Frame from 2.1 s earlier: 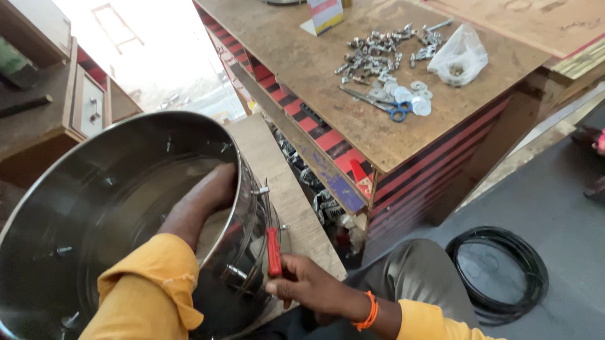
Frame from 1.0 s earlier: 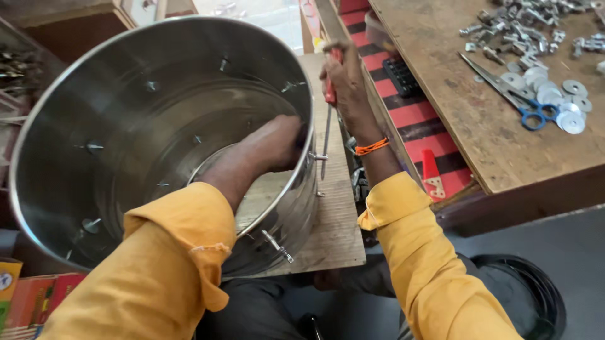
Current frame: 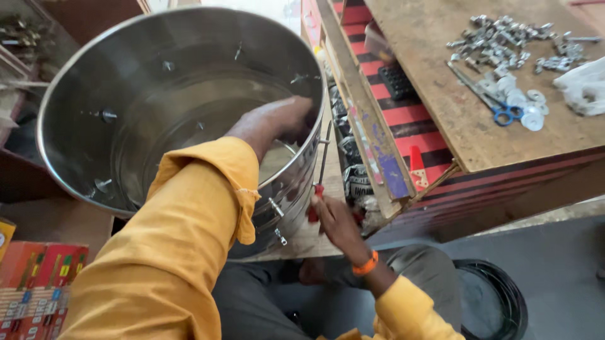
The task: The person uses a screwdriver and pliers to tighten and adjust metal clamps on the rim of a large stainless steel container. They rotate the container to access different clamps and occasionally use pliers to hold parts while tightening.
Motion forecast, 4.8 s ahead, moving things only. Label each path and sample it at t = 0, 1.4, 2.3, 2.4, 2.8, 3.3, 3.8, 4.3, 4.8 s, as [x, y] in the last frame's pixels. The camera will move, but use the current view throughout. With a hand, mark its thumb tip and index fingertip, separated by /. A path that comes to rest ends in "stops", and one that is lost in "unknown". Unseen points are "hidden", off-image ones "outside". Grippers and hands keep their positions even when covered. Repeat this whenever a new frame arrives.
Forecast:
large stainless steel drum shell: [181, 123] [181, 132] [183, 127] [184, 128] [181, 127] [187, 122] [198, 125] [200, 114] [201, 118]
red-handled screwdriver: [319, 184] [321, 180] [329, 118] [331, 120] [329, 112] [329, 88] [332, 95] stops
left hand: [307, 135]/[312, 134] [315, 133]/[310, 128] [317, 135]/[310, 128] [318, 131]/[312, 127] [317, 132]/[312, 129] [312, 126]/[306, 122] [324, 92]/[319, 85] [331, 108]/[318, 112] [333, 103]/[320, 106]
right hand: [315, 200]/[314, 215] [305, 216]/[322, 188] [331, 74]/[332, 63] [331, 71]/[332, 66] [329, 40]/[336, 42] [326, 30]/[328, 36] [325, 32]/[329, 39] [334, 42]/[330, 58] [331, 46]/[331, 51]

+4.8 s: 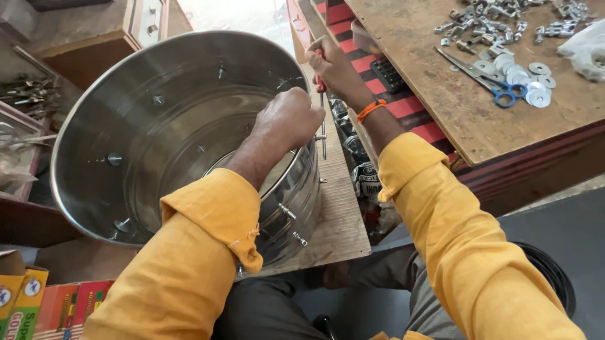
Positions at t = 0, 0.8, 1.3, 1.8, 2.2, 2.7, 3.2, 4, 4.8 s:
large stainless steel drum shell: [184, 146] [194, 144] [183, 143] [180, 142] [179, 143] [179, 140] [173, 148] [173, 145] [186, 159]
red-handled screwdriver: [321, 97] [365, 191] [341, 192] [339, 183] [330, 182] [324, 169] [326, 178] [320, 190] [339, 162]
left hand: [317, 110]/[304, 114] [320, 112]/[306, 114] [316, 109]/[304, 113] [314, 107]/[302, 111] [316, 106]/[303, 111] [316, 102]/[307, 105] [313, 102]/[303, 103] [310, 91]/[304, 100] [301, 144]/[288, 150]
right hand: [310, 49]/[311, 53] [364, 204]/[362, 192] [347, 208]/[341, 202] [344, 201]/[339, 193] [340, 184]/[326, 192] [328, 174]/[329, 187] [323, 200]/[324, 174] [308, 176]/[307, 171] [323, 139]/[329, 149]

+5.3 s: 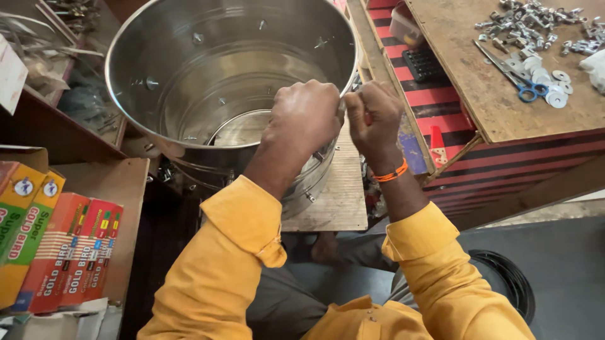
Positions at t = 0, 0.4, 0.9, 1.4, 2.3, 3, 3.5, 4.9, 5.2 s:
large stainless steel drum shell: [232, 94] [230, 99] [222, 102] [231, 87] [221, 96] [240, 92] [216, 95] [215, 94] [214, 89]
red-handled screwdriver: [365, 113] [368, 106] hidden hidden [412, 205] [455, 171] [410, 148] [353, 65] [334, 114]
left hand: [332, 113]/[324, 112] [331, 116]/[326, 111] [337, 119]/[324, 117] [343, 120]/[326, 122] [201, 168]/[194, 144] [328, 108]/[296, 120] [323, 99]/[319, 97] [318, 105]/[314, 99] [316, 108]/[313, 104]
right hand: [347, 90]/[361, 111] [362, 74]/[365, 90] unknown

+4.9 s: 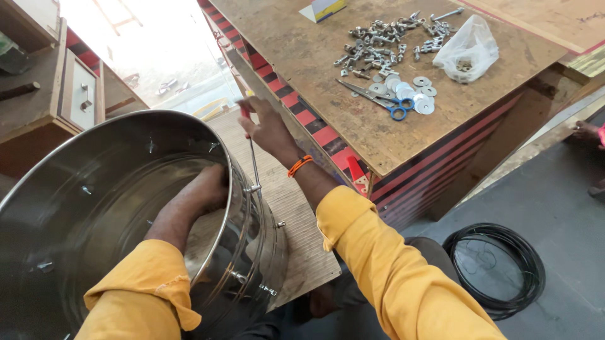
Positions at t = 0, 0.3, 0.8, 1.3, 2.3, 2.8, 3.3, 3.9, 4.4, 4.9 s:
large stainless steel drum shell: [132, 231] [127, 229] [137, 224] [159, 205] [128, 248] [143, 245] [143, 245] [138, 240] [134, 239] [135, 243]
red-handled screwdriver: [251, 137] [262, 179] [284, 254] [231, 178] [280, 232] [286, 228] [286, 226] [288, 230] [280, 241] [262, 222]
left hand: [237, 189]/[232, 183] [235, 194]/[233, 189] [234, 195]/[230, 180] [230, 197]/[230, 182] [238, 190]/[234, 177] [157, 130]/[199, 146] [209, 161]/[220, 164] [240, 186]/[238, 181] [244, 191]/[238, 181] [246, 190]/[236, 182]
right hand: [241, 122]/[241, 110] [268, 171]/[263, 176] [289, 290]/[293, 257] [238, 191]/[241, 166] [288, 255]/[294, 252] [294, 252]/[299, 257] [295, 257]/[299, 253] [298, 266]/[300, 239] [294, 286]/[292, 254] [259, 242]/[265, 208]

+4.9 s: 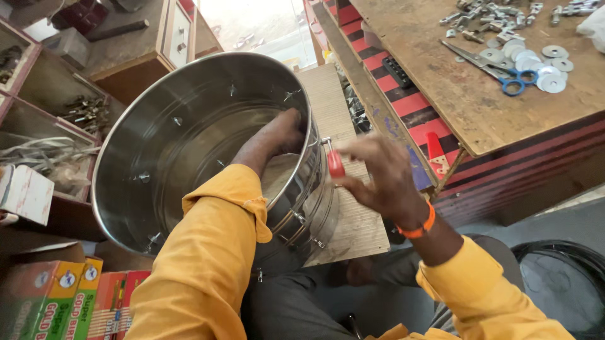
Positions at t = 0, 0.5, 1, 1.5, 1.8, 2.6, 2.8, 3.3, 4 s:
large stainless steel drum shell: [210, 162] [205, 159] [206, 162] [202, 158] [201, 162] [214, 150] [210, 151] [212, 156] [197, 157]
red-handled screwdriver: [335, 162] [315, 89] [320, 88] [320, 104] [322, 133] [324, 129] [326, 135] [332, 174] [332, 183]
left hand: [311, 141]/[303, 132] [303, 146]/[300, 142] [302, 136]/[297, 128] [302, 139]/[300, 126] [300, 151]/[300, 136] [316, 131]/[312, 143] [312, 130]/[307, 136] [312, 123]/[310, 133] [316, 111]/[311, 120]
right hand: [326, 181]/[342, 149] [301, 44]/[303, 47] [330, 62]/[311, 44] [331, 91]/[315, 75] [336, 136]/[321, 120] [337, 136]/[324, 117] [337, 146]/[329, 129] [334, 186]/[339, 183] [336, 204]/[338, 221]

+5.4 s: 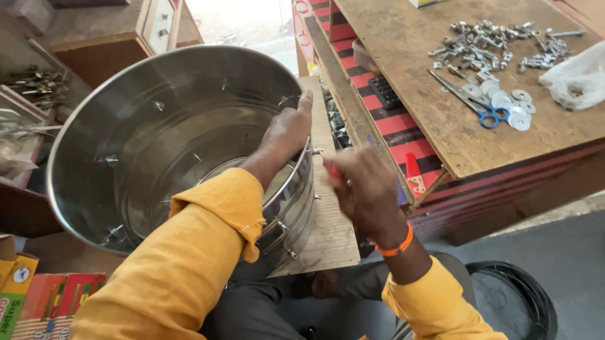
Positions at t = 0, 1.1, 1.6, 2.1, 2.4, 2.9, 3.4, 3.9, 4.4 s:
large stainless steel drum shell: [181, 159] [185, 163] [187, 162] [186, 161] [179, 159] [220, 143] [198, 147] [198, 157] [197, 150]
red-handled screwdriver: [332, 169] [322, 136] [317, 106] [316, 100] [316, 112] [315, 106] [317, 119] [319, 137] [324, 169]
left hand: [306, 92]/[300, 118] [303, 155]/[298, 152] [301, 155]/[300, 150] [300, 158]/[299, 149] [296, 154]/[297, 150] [282, 154]/[281, 151] [293, 151]/[292, 146] [293, 156]/[297, 145] [300, 154]/[297, 145]
right hand: [320, 174]/[330, 159] [309, 137]/[317, 124] [309, 69]/[313, 73] [312, 52]/[311, 61] [309, 81]/[303, 71] [310, 58]/[312, 55] [319, 92]/[314, 100] [329, 139]/[321, 124] [324, 184]/[326, 173]

